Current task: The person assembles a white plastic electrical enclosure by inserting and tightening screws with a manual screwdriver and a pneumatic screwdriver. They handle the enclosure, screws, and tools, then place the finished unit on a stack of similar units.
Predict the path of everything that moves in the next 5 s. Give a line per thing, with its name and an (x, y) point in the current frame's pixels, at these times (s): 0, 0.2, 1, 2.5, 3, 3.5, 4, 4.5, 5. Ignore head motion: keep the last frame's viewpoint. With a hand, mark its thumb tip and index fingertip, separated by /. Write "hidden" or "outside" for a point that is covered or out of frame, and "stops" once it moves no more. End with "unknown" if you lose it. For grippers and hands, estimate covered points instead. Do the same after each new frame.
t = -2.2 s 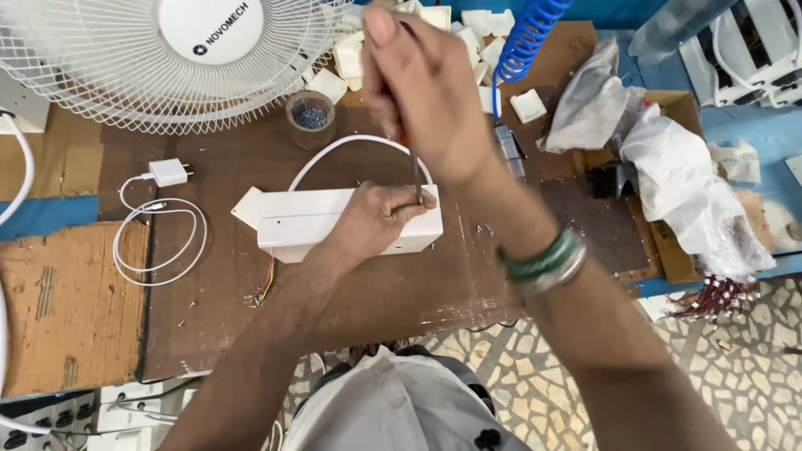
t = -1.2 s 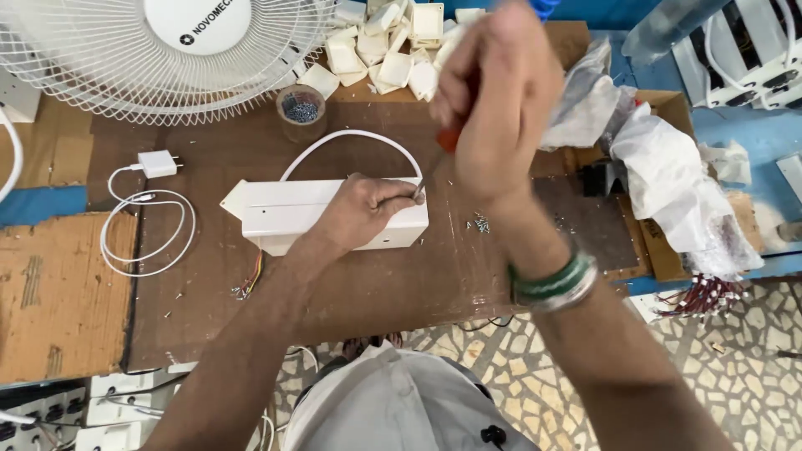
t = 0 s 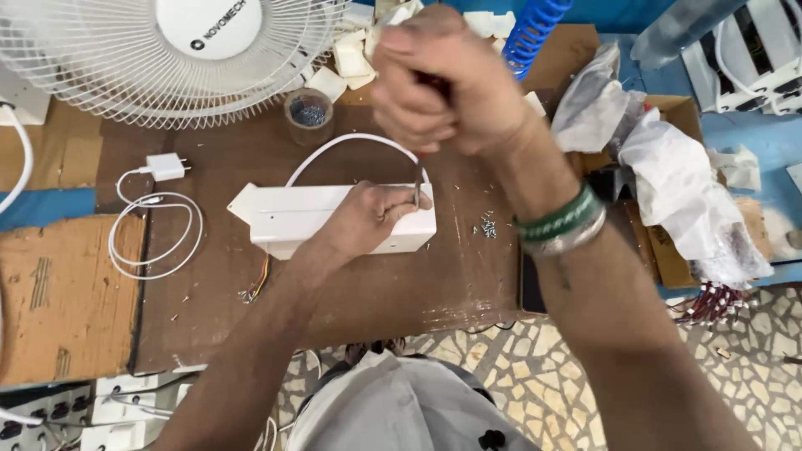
red-handled screwdriver: (421, 148) (427, 164) (451, 143) (438, 138) (437, 151) (447, 160) (451, 153) (433, 142) (416, 132)
right hand: (401, 31)/(439, 96) (443, 9)/(416, 43) (455, 27)/(482, 82) (451, 13)/(465, 80) (436, 41)/(457, 96) (451, 48)/(475, 97) (474, 46)/(478, 90) (446, 24)/(438, 76) (395, 23)/(403, 62)

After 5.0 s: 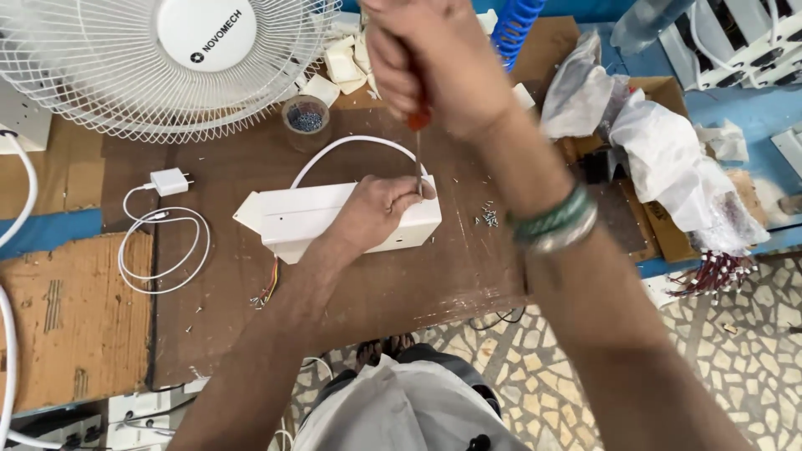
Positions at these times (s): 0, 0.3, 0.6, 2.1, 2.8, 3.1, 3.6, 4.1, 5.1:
red-handled screwdriver: (419, 120) (446, 108) (437, 122) (460, 124) (448, 119) (436, 120) (438, 135) (440, 129) (597, 59)
left hand: (416, 201)/(427, 198) (417, 200)/(429, 195) (415, 201)/(427, 194) (419, 206)/(427, 193) (420, 202)/(425, 185) (416, 201)/(423, 183) (415, 203)/(425, 180) (404, 206)/(421, 174) (418, 233)/(420, 180)
right hand: (394, 18)/(402, 55) outside/(457, 55) (423, 14)/(457, 62) (489, 44)/(446, 63) (436, 42)/(461, 99) (426, 22)/(422, 49) (425, 60)/(449, 108) (432, 47)/(442, 91) outside

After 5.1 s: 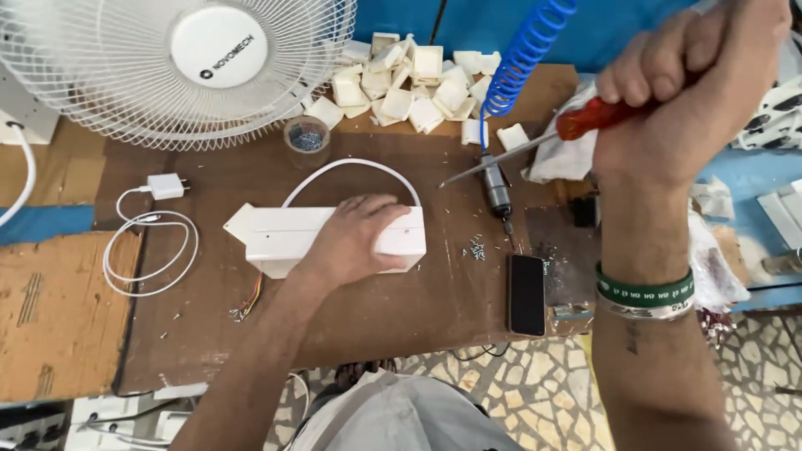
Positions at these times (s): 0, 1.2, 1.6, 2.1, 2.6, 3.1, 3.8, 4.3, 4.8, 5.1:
red-handled screwdriver: (570, 125) (466, 167) (447, 197) (454, 197) (456, 205) (433, 215) (421, 191) (429, 189) (419, 198) (450, 202)
left hand: (400, 261)/(407, 210) (408, 237)/(407, 228) (413, 259)/(408, 216) (413, 258)/(407, 215) (410, 261)/(400, 212) (410, 261)/(397, 211) (408, 259)/(398, 231) stops
right hand: (766, 3)/(703, 78) (475, 118)/(501, 121) (494, 170)/(491, 176) (495, 192)/(466, 157) (472, 212)/(502, 189) (481, 215)/(498, 216) (445, 177)/(472, 181) (480, 154)/(477, 163) (469, 164)/(455, 161) (463, 200)/(510, 198)

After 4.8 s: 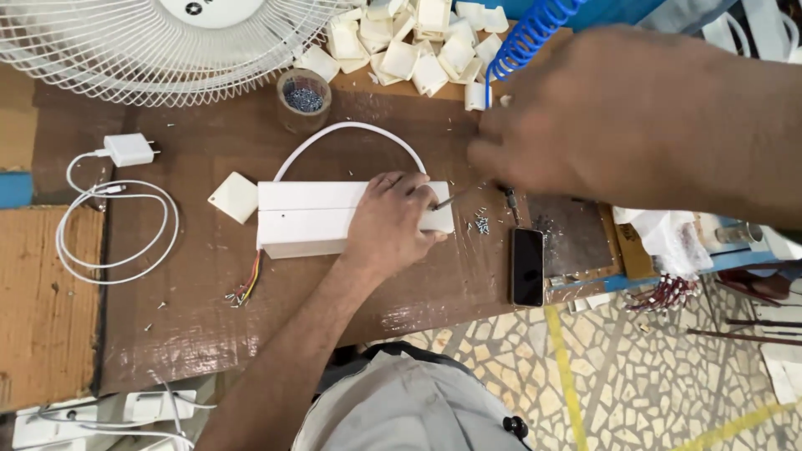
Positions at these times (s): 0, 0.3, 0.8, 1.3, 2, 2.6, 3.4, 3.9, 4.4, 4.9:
white enclosure with attached cable: (353, 217) (351, 216) (352, 215) (361, 218) (360, 248) (368, 253) (354, 264) stops
red-handled screwdriver: (494, 178) (521, 182) (491, 180) (554, 185) (504, 364) (463, 369) (454, 375) stops
left hand: (438, 235)/(427, 207) (438, 232)/(427, 206) (438, 232)/(426, 204) (415, 234)/(415, 186) (410, 279)/(430, 244) (411, 275)/(432, 260) (408, 279)/(429, 260) (413, 279)/(430, 261) (411, 279)/(429, 260) (418, 281)/(437, 266)
right hand: (563, 143)/(544, 138) (544, 182)/(592, 181) (554, 174)/(589, 180) (586, 194)/(611, 173) (499, 371)/(507, 350) (457, 380)/(459, 363) (448, 384)/(447, 365) stops

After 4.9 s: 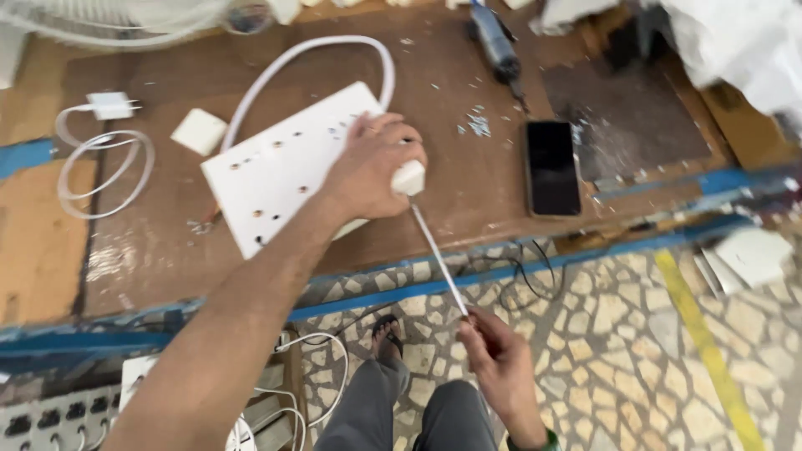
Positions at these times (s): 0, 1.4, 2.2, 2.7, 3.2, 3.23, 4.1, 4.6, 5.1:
white enclosure with attached cable: (309, 172) (311, 164) (307, 163) (304, 159) (304, 157) (303, 159) (297, 161) (302, 157) (304, 149)
red-handled screwdriver: (470, 321) (494, 299) (498, 290) (491, 288) (489, 284) (487, 287) (489, 291) (489, 292) (505, 289)
left hand: (399, 197)/(416, 172) (388, 109)/(333, 85) (386, 107)/(333, 83) (385, 108)/(332, 83) (383, 108)/(331, 85) (383, 108)/(330, 84) (380, 105)/(327, 82) (380, 102)/(327, 81) (390, 86)/(342, 60)
right hand: (463, 329)/(463, 312) (497, 288)/(491, 294) (507, 281)/(496, 297) (487, 297)/(494, 292) (483, 291)/(496, 282) (480, 294)/(491, 284) (502, 283)/(492, 292) (493, 286)/(481, 299) (493, 291)/(485, 280)

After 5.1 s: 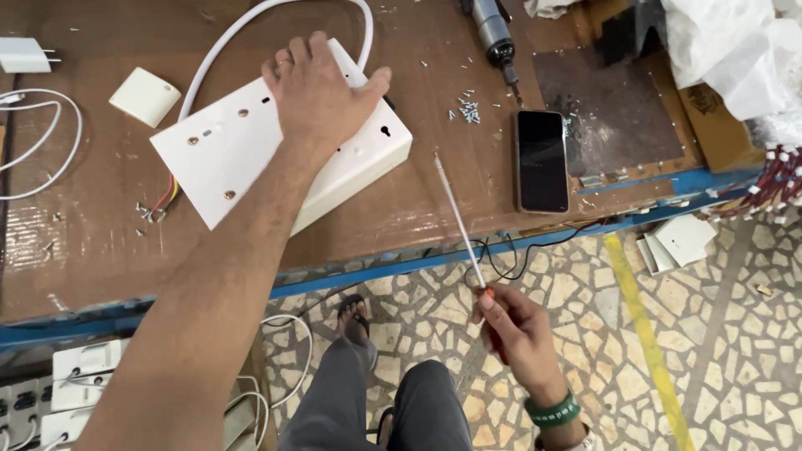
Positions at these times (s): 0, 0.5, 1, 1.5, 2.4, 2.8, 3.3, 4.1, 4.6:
white enclosure with attached cable: (279, 142) (235, 124) (272, 143) (252, 138) (197, 94) (259, 151) (239, 153) outside outside
red-handled screwdriver: (487, 297) (423, 170) (434, 183) (434, 183) (434, 183) (434, 183) (434, 183) hidden hidden
left hand: (381, 79)/(327, 44) (298, 217)/(278, 178) (211, 172)/(149, 142) (187, 184)/(169, 186) (182, 200)/(178, 136) (202, 216)/(169, 225) (188, 206)/(190, 208) outside outside
right hand: (481, 302)/(471, 290) (405, 191)/(415, 181) (400, 202)/(397, 210) (409, 76)/(420, 76) (342, 134)/(326, 94) (349, 157)/(369, 92) (297, 143)/(343, 103) outside/(74, 207) outside

